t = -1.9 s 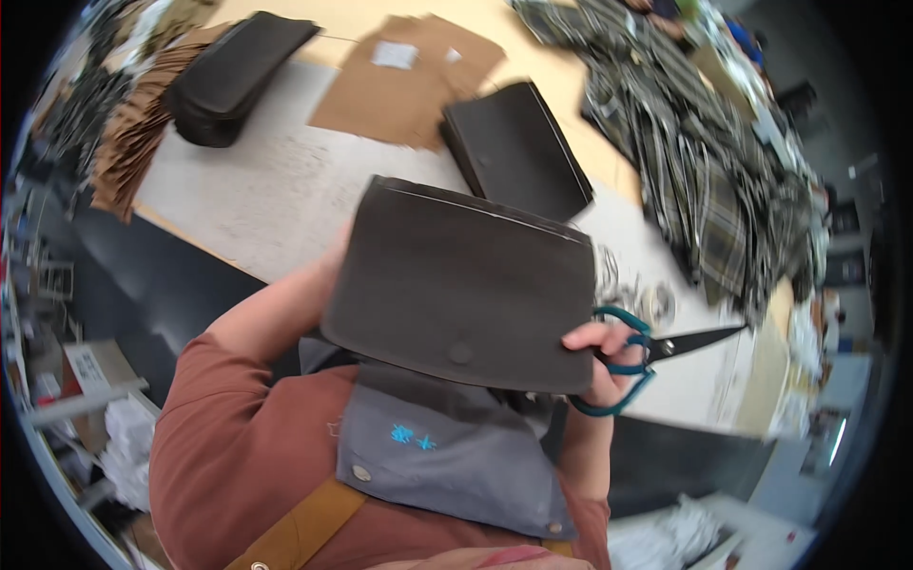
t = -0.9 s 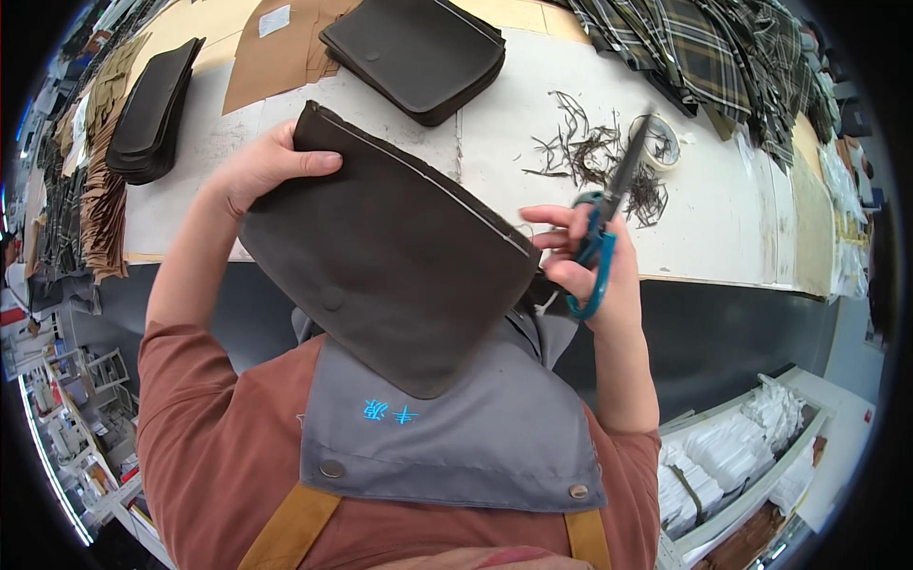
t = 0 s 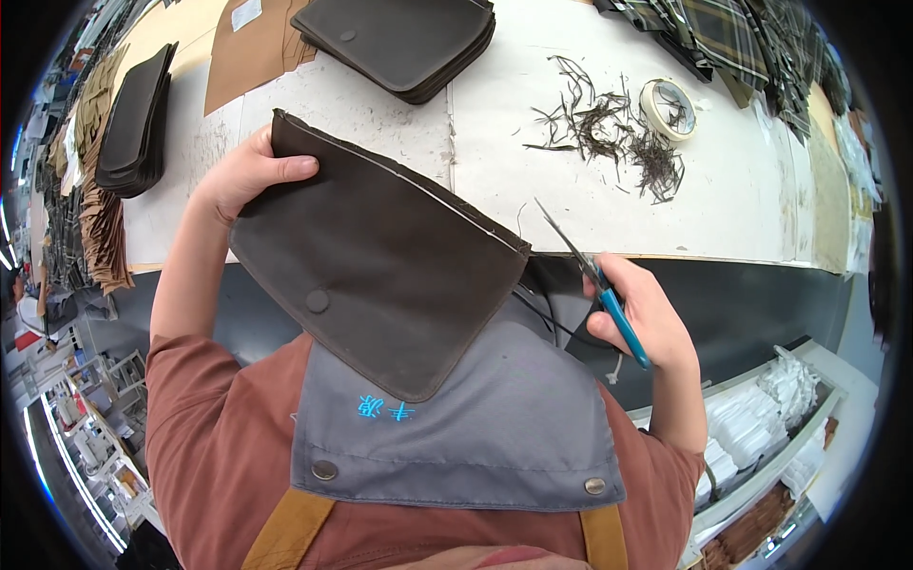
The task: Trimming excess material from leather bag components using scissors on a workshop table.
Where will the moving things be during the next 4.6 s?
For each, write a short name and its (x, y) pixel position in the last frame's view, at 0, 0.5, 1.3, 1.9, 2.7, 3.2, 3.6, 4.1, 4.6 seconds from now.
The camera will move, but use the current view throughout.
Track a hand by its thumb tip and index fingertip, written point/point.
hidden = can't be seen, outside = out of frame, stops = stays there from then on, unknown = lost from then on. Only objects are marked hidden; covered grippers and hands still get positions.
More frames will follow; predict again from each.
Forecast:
teal-handled scissors: (596, 281) (576, 291) (575, 290) (573, 290) (577, 289) (570, 287) (567, 285) (570, 283) (559, 280)
right hand: (581, 329)/(606, 289) (563, 342)/(598, 308) (565, 346)/(593, 306) (562, 347)/(599, 310) (563, 345)/(608, 312) (556, 347)/(598, 299) (553, 343)/(600, 301) (554, 340)/(603, 304) (544, 331)/(590, 292)

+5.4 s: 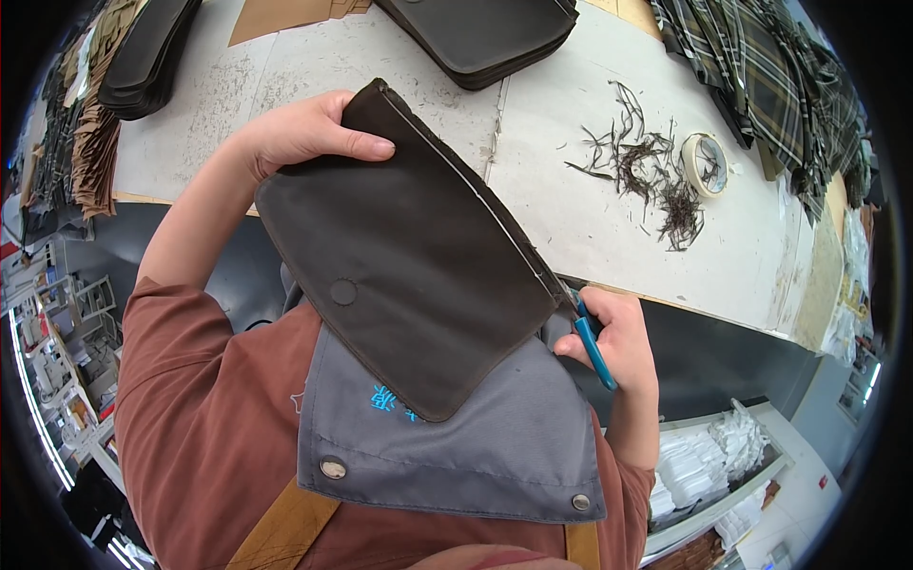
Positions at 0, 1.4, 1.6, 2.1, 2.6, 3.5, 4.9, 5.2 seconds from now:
dark brown leather flap: (407, 254) hidden (416, 257) (418, 256) (421, 256) (427, 256) (439, 260) (441, 259)
teal-handled scissors: (568, 306) (567, 299) (565, 294) (562, 290) (567, 290) (567, 273) (569, 261) (571, 260)
right hand: (543, 352)/(596, 330) (538, 342)/(590, 324) (536, 336)/(590, 315) (530, 332)/(590, 314) (534, 330)/(590, 315) (541, 303)/(586, 295) (534, 296)/(587, 288) (534, 292)/(588, 288)

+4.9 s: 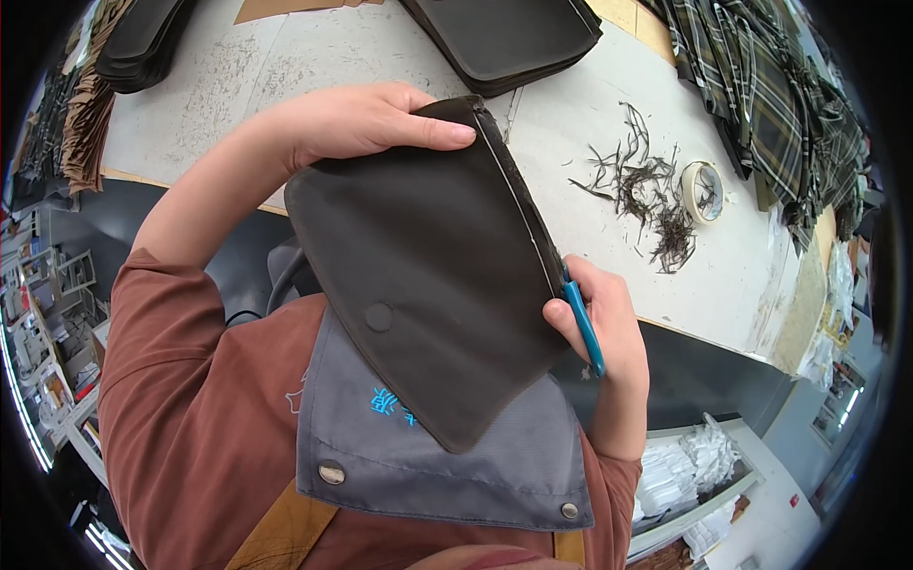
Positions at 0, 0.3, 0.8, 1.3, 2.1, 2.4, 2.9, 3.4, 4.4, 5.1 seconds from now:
teal-handled scissors: (566, 279) (568, 279) (572, 281) (571, 271) (572, 268) (569, 262) (565, 240) (561, 242) (567, 229) (553, 225)
left hand: (474, 135)/(455, 159) (482, 138)/(461, 163) (481, 134)/(463, 159) (495, 144)/(473, 169) (493, 144)/(482, 166) (494, 151)/(498, 157) (497, 152)/(500, 158) (496, 152)/(501, 156) (500, 142)/(512, 154) (501, 143)/(508, 162)
right hand: (531, 313)/(580, 306) (531, 309)/(580, 306) (529, 314)/(586, 313) (536, 302)/(576, 294) (529, 296)/(583, 300) (531, 292)/(582, 294) (524, 266)/(577, 274) (521, 267)/(573, 277) (532, 243)/(572, 260) (515, 252)/(567, 259)

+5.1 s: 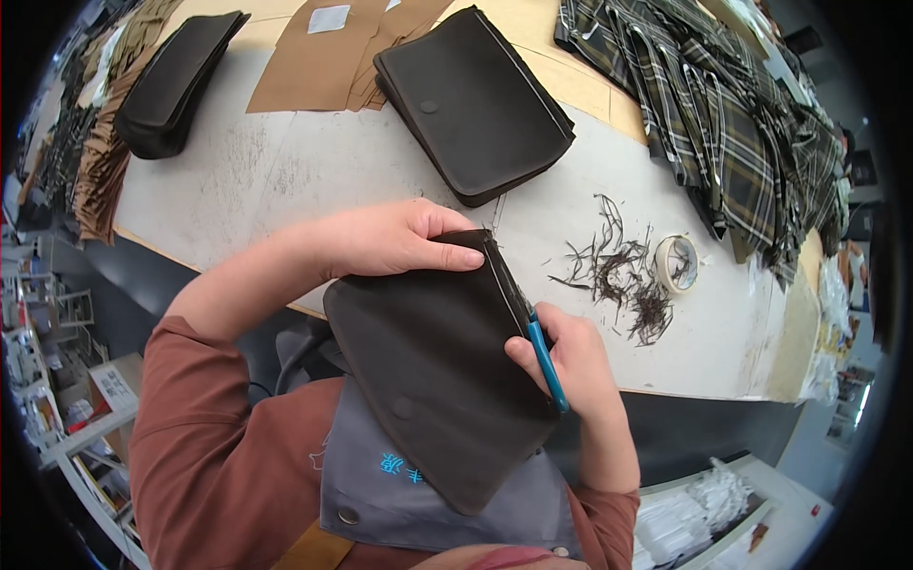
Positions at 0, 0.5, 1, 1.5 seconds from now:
teal-handled scissors: (531, 321) (518, 315) (500, 305) (593, 325)
left hand: (482, 259)/(490, 270) (476, 258)/(482, 269) (467, 263)/(472, 271) (424, 231)/(442, 257)
right hand: (498, 347)/(545, 347) (488, 342)/(539, 344) (477, 333)/(526, 338) (549, 365)/(566, 352)

